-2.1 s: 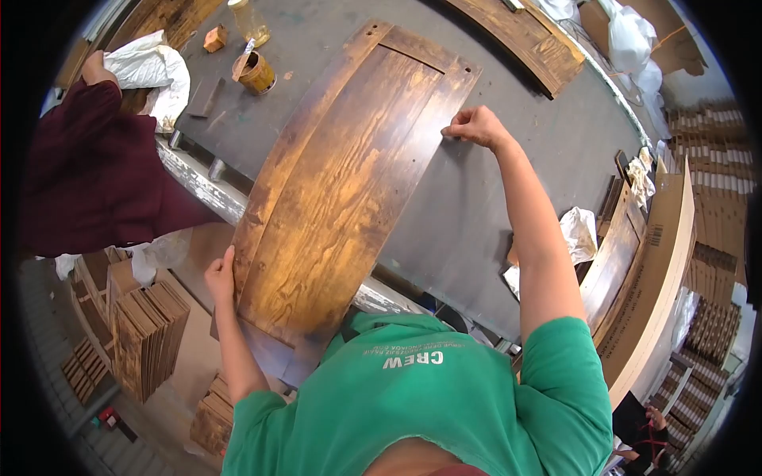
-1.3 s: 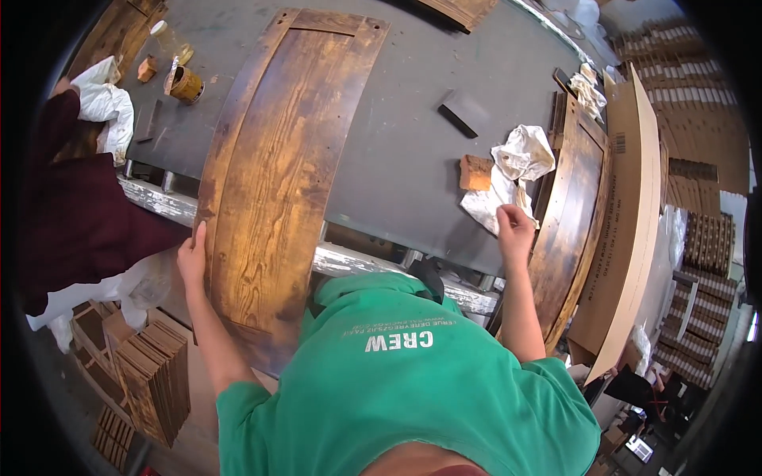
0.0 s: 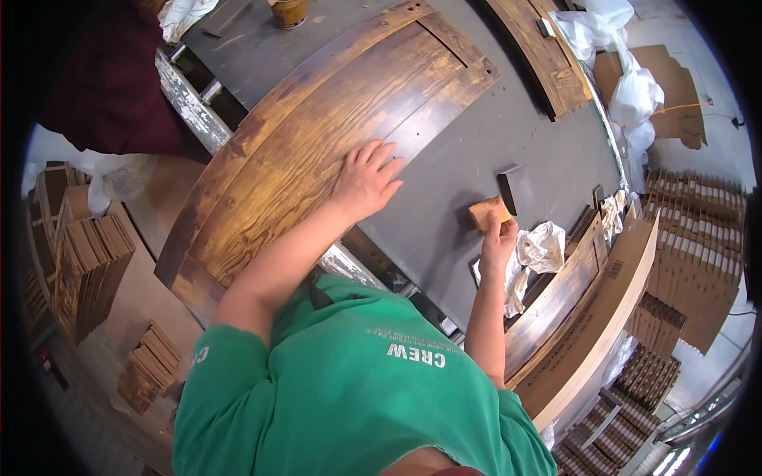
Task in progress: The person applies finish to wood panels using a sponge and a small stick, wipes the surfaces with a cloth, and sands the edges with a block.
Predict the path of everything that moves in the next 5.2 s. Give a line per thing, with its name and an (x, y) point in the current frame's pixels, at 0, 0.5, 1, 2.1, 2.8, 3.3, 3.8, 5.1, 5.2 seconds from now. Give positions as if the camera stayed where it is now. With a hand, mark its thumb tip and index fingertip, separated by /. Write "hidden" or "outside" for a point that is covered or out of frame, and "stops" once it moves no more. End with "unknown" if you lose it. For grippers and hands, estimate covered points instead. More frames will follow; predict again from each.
yellow stained sponge: (489, 214) (468, 180) (440, 166) (466, 215) (444, 165) (424, 161) (451, 171) (450, 224) (450, 224)
left hand: (399, 181)/(400, 161) (396, 186)/(399, 162) (396, 187)/(398, 160) (397, 186)/(395, 159) (396, 187)/(396, 160) (395, 186)/(395, 159) (390, 181)/(391, 154) (315, 20)/(272, 4) (314, 18)/(277, 5)
right hand: (495, 212)/(501, 207) (467, 179)/(487, 163) (432, 174)/(449, 151) (472, 212)/(476, 201) (439, 172)/(453, 155) (422, 170)/(436, 151) (456, 168)/(458, 161) (434, 126)/(437, 113) (404, 81)/(404, 74)

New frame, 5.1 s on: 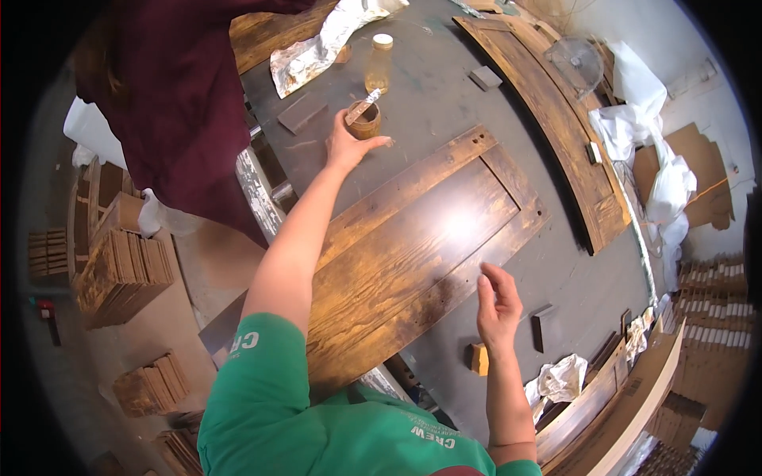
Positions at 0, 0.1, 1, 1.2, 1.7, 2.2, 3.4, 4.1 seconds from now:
small can of wood filler: (363, 120) (362, 122) (372, 152) (373, 158) (371, 152) stops
thin putty stick with taped handle: (362, 107) (362, 107) (373, 140) (412, 136) (522, 288) (516, 283) stops
left hand: (386, 141)/(346, 111) (385, 138)/(352, 114) (393, 176)/(371, 138) (382, 188)/(354, 144) (423, 302)/(425, 294) (422, 306)/(426, 290) unknown
right hand: (481, 280)/(486, 266) (461, 233)/(462, 223) (398, 123)/(398, 132) (448, 128)/(441, 131) (538, 302)/(535, 297) (522, 291)/(519, 289) stops

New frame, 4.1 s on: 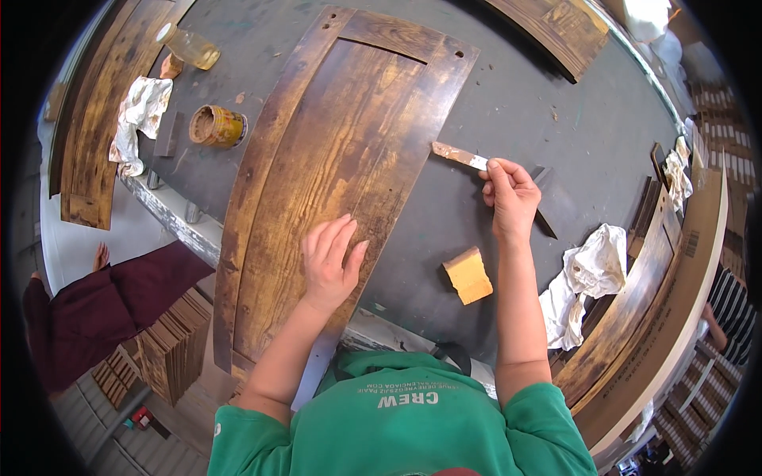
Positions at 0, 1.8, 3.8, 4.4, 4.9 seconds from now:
thin putty stick with taped handle: (461, 156) (464, 153) (466, 149) (415, 246) (418, 237)
right hand: (494, 162)/(490, 161) (494, 160)/(491, 159) (498, 159)/(496, 156) (445, 257)/(442, 251) (447, 244)/(445, 238)

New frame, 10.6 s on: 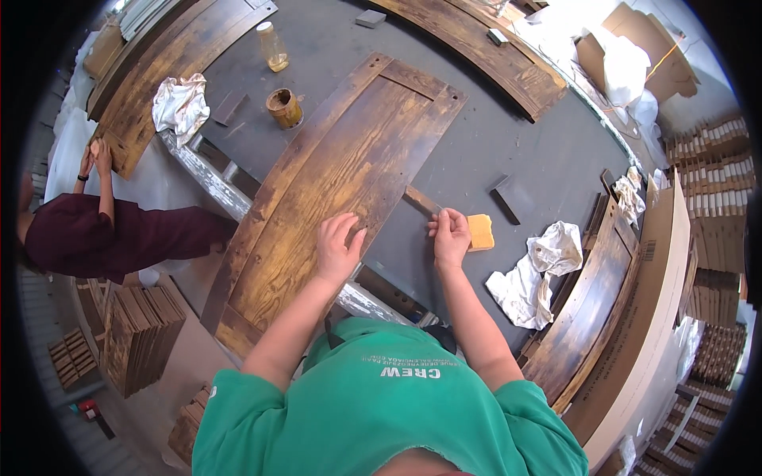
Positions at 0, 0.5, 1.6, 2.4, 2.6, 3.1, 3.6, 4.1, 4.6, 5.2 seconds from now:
yellow stained sponge: (479, 232) (479, 232) (479, 232) (479, 232) (479, 232) (479, 232) (479, 232) (479, 221) (449, 140) (458, 137)
thin putty stick with taped handle: (424, 202) (419, 204) (409, 222) (356, 114) (292, 93) (284, 90) (284, 101) stops
left hand: (362, 232)/(355, 218) (363, 230)/(356, 215) (269, 246)/(265, 239) (369, 229)/(367, 213) (368, 231)/(366, 214) (368, 234)/(367, 216) (362, 231)/(360, 214) stops
right hand: (443, 209)/(440, 209) (443, 208)/(440, 208) (435, 223)/(434, 222) (388, 107)/(388, 103) (317, 89)/(318, 85) (296, 101)/(298, 93) (377, 173)/(381, 153) (469, 230)/(488, 210) (445, 149)/(456, 132) (456, 146)/(464, 131)

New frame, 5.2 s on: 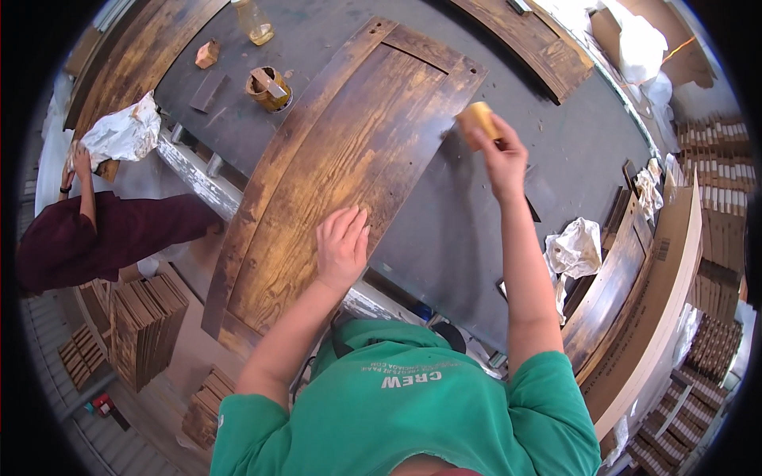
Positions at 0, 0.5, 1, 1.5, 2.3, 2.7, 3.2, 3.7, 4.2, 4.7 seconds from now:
dark stained wood panel: (331, 176) (331, 176) (331, 176) (331, 176) (331, 176) (331, 176) (331, 176) (331, 176) (331, 176) (312, 192)
yellow stained sponge: (477, 124) (466, 134) (460, 158) (454, 170) (440, 158) (462, 137) (427, 181) (392, 239) (402, 255) (529, 216)
left hand: (367, 229)/(365, 212) (366, 231)/(365, 213) (367, 228)/(366, 210) (366, 230)/(365, 211) (368, 228)/(368, 210) (369, 229)/(368, 210) (360, 229)/(364, 209) (354, 226)/(364, 203) (347, 214)/(356, 192) (269, 354)/(264, 348)
right hand: (474, 133)/(484, 116) (465, 139)/(469, 124) (458, 161)/(470, 146) (449, 180)/(462, 161) (440, 173)/(451, 153) (458, 148)/(472, 132) (426, 202)/(438, 179) (403, 253)/(403, 231) (414, 260)/(415, 236) (545, 223)/(527, 206)

